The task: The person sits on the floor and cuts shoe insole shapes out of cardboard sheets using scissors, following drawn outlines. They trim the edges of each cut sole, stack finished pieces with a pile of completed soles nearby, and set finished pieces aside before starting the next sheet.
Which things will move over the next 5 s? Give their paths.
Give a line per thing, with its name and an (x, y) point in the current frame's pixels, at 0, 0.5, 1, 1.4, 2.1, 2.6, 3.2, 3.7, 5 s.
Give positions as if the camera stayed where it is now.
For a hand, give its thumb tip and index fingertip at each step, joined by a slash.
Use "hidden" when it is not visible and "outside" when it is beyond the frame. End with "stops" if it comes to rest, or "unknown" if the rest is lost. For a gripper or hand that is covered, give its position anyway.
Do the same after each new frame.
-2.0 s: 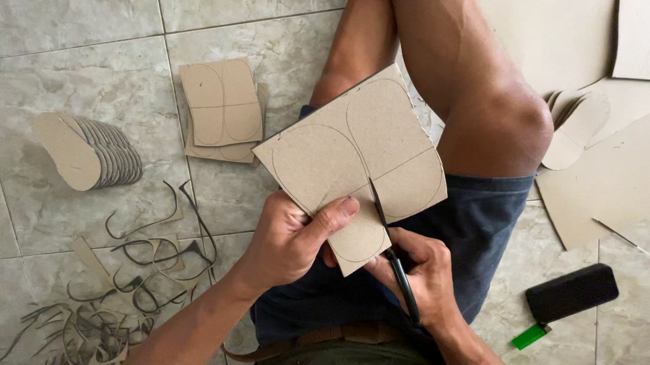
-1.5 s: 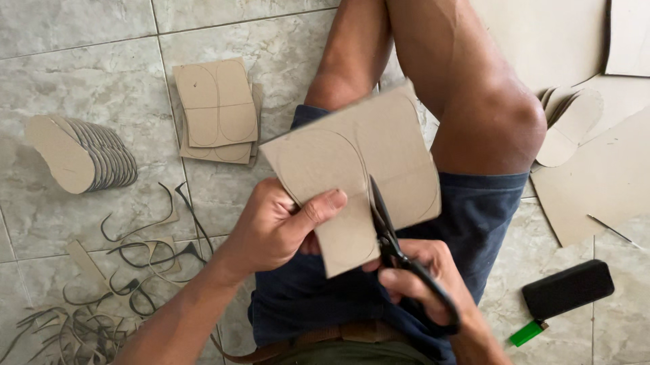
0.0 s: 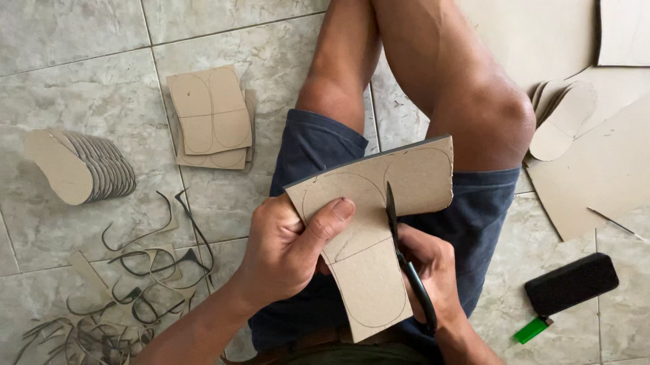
cardboard insole with dark gray back: (355, 248) (346, 259) (332, 265) (324, 271) (312, 267) (303, 243) (295, 231) (298, 202) (320, 181)
cardboard piece with drawn sole outline: (420, 179) (423, 200) (416, 211) (413, 221) (407, 221) (346, 176) stops
left hand: (343, 209)/(351, 223) (343, 214)/(348, 222) (344, 219)/(346, 230) (347, 229)/(344, 241) (330, 170)/(342, 180) (352, 231)/(369, 236) (346, 224)/(361, 228) (346, 214)/(352, 211) (329, 191)/(324, 210)
right hand: (379, 259)/(380, 255) (376, 269)/(389, 265) (376, 274)/(376, 264) (374, 280)/(376, 266) (376, 285)/(376, 263) (387, 292)/(373, 250) (384, 292)/(379, 260) (399, 295)/(380, 252) (388, 310)/(377, 269)

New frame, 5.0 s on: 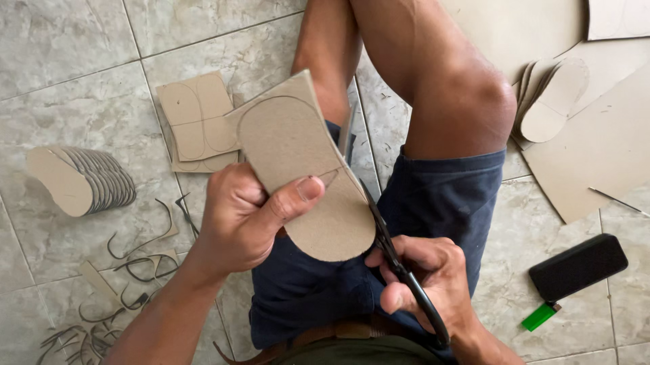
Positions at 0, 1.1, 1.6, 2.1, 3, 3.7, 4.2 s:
black-handled scissors: (390, 253) (415, 286) (418, 287) (419, 285) (403, 275) (398, 264) (399, 264)
cardboard insole with dark gray back: (305, 177) (350, 229) (358, 248) (361, 247) (361, 278) (341, 287) (301, 264)
left hand: (313, 187)/(312, 206) (356, 230)/(371, 230) (353, 233)/(365, 229) (345, 219)/(356, 210) (350, 237)/(363, 230) (350, 251)/(367, 250) (322, 186)/(340, 184)
right hand: (381, 302)/(374, 263) (378, 277)/(393, 268) (379, 277)/(386, 256) (381, 281)/(398, 275) (375, 274)/(383, 268) (383, 287)/(379, 262) (376, 293)/(379, 273)

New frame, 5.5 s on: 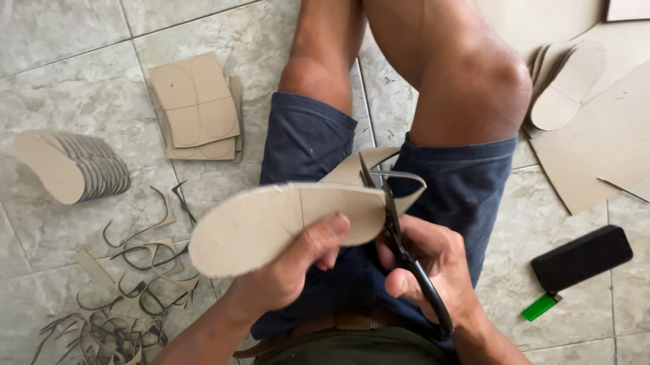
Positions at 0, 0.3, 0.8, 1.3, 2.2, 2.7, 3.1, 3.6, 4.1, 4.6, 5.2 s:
black-handled scissors: (398, 248) (394, 243) (394, 249) (402, 256) (409, 234) (420, 197) (395, 247) (393, 214) (394, 223) (387, 189) (377, 226)
cardboard insole with dark gray back: (289, 225) (282, 210) (281, 201) (284, 192) (362, 201) (345, 185) (282, 204) (308, 181) (331, 192) (299, 180) (271, 187)
left hand: (341, 221)/(341, 242) (333, 219)/(332, 233) (336, 224)/(309, 249) (326, 223)/(320, 229) (346, 199)/(357, 181) (330, 192)/(334, 181) (311, 231)/(327, 234) (289, 182)/(298, 160) (313, 192)/(323, 175) (285, 178)/(294, 173) (281, 211)/(292, 200)
right hand: (388, 283)/(384, 257) (389, 291)/(371, 248) (395, 295)/(385, 260) (380, 293)/(394, 265) (377, 240)/(378, 215) (401, 215)/(396, 220) (399, 308)/(383, 251) (370, 239)/(373, 221) (367, 232)/(372, 222) (366, 213)/(363, 209) (365, 254)/(369, 243)

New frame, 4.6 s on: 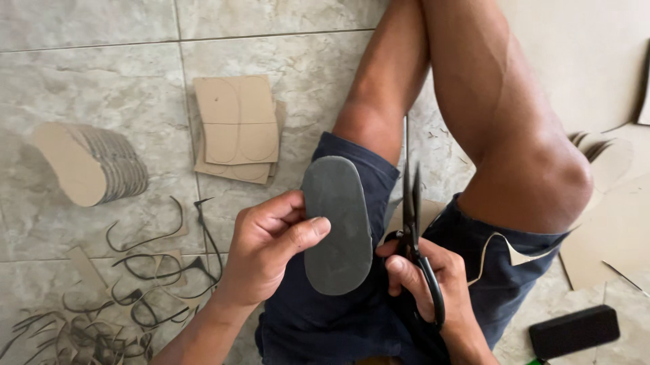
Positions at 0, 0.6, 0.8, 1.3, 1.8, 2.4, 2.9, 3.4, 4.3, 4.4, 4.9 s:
black-handled scissors: (410, 238) (397, 276) (402, 294) (421, 255) (424, 278) (416, 240) (428, 239) (431, 254) (415, 225) (417, 223) (461, 246)
cardboard insole with dark gray back: (337, 225) (318, 242) (327, 267) (361, 248) (401, 253) (398, 266) (377, 255) (419, 262) (392, 242) (393, 241) (423, 277)
left hand: (324, 222)/(332, 216) (321, 260)/(342, 258) (339, 282)/(363, 295) (345, 250)/(354, 236) (376, 247)/(384, 224) (370, 254)/(375, 234) (354, 242)/(359, 228) (409, 275)/(412, 244) (379, 249)/(394, 235) (378, 250)/(394, 236) (404, 277)/(448, 273)
right hand: (387, 260)/(382, 252) (386, 306)/(383, 287) (403, 347)/(400, 303) (390, 289)/(387, 261) (394, 259)/(378, 270) (385, 274)/(398, 247) (416, 265)/(392, 259) (390, 262)/(375, 259) (395, 244)/(377, 257) (399, 247)/(379, 258) (425, 278)/(410, 255)

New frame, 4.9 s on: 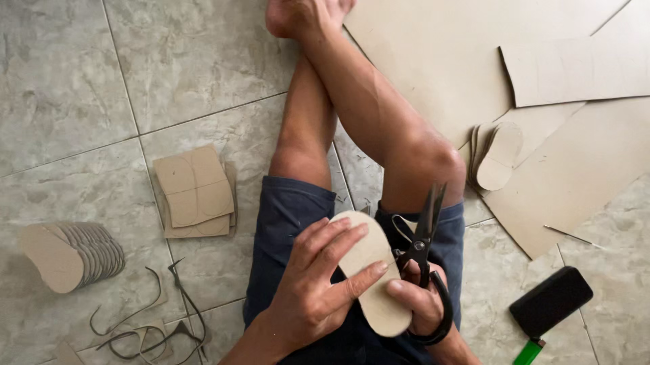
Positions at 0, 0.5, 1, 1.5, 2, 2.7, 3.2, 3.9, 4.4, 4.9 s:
black-handled scissors: (419, 246) (466, 260) (599, 209) (479, 211) (368, 150) (363, 155) (349, 161) (326, 166) (328, 161) (352, 154)
cardboard insole with dark gray back: (371, 274) (415, 240) (587, 171) (503, 153) stops
cardboard piece with drawn sole outline: hidden (356, 244) (352, 239) (317, 159) (341, 126) (342, 124) (340, 125) (338, 124) (338, 122) (325, 143)
left hand: (358, 280)/(384, 262) (328, 264)/(345, 237) (326, 255)/(341, 237) (293, 166)/(295, 147) (339, 126)/(344, 114) (348, 113)/(348, 115) (344, 121)/(351, 112) (335, 124)/(344, 120) (337, 123)/(342, 117) (321, 135)/(327, 120)
right hand: (396, 284)/(380, 268) (423, 262)/(434, 276) (575, 191)/(560, 197) (443, 223)/(451, 207) (347, 181)/(377, 153) (352, 177)/(375, 150) (348, 181)/(364, 153) (339, 184)/(347, 162) (343, 179)/(349, 158) (349, 169)/(363, 147)

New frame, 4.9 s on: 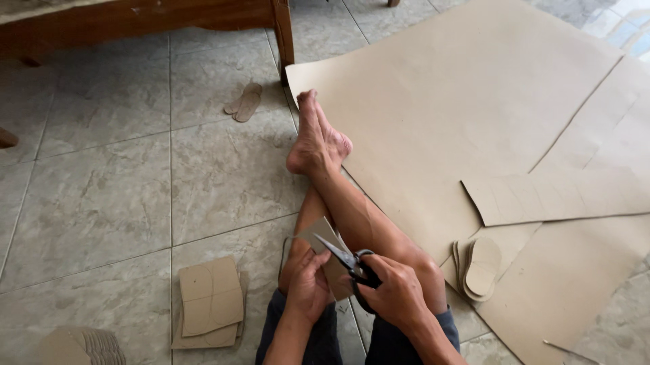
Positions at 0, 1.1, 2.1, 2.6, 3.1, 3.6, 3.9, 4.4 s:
black-handled scissors: (352, 266) (336, 268) (334, 272) (336, 274) (334, 270) (334, 271) (392, 288) outside
cardboard piece with drawn sole outline: (329, 255) (322, 263) (327, 281) (325, 268) (326, 266) (323, 264) (300, 313) (340, 361)
left hand: (326, 249)/(331, 236) (315, 252)/(326, 241) (312, 255)/(328, 246) (322, 265)/(331, 252) (323, 257)/(333, 250) (321, 256)/(331, 247) (287, 301)/(289, 279) (322, 325)/(331, 316)
right hand: (350, 280)/(362, 260) (345, 286)/(353, 273) (324, 293)/(330, 270) (335, 293)/(346, 278) (341, 287)/(349, 277) (342, 288)/(346, 272) (379, 300)/(378, 316) outside

